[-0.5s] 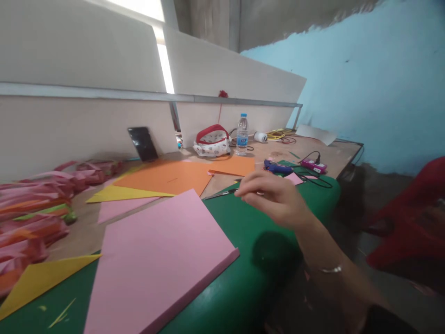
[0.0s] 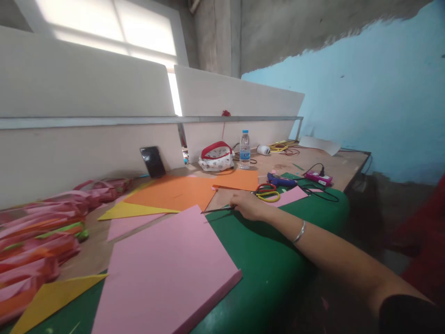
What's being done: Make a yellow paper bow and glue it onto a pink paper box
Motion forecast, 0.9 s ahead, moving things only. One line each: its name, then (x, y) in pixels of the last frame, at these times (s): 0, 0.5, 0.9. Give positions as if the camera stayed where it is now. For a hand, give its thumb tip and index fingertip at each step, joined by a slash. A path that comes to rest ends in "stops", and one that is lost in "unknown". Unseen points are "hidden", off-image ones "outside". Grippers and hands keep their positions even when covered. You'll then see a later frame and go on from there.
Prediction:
slim utility knife: (221, 209) (250, 230) (247, 260)
right hand: (236, 207)/(232, 211) (272, 235)/(255, 228) (273, 256)/(255, 254)

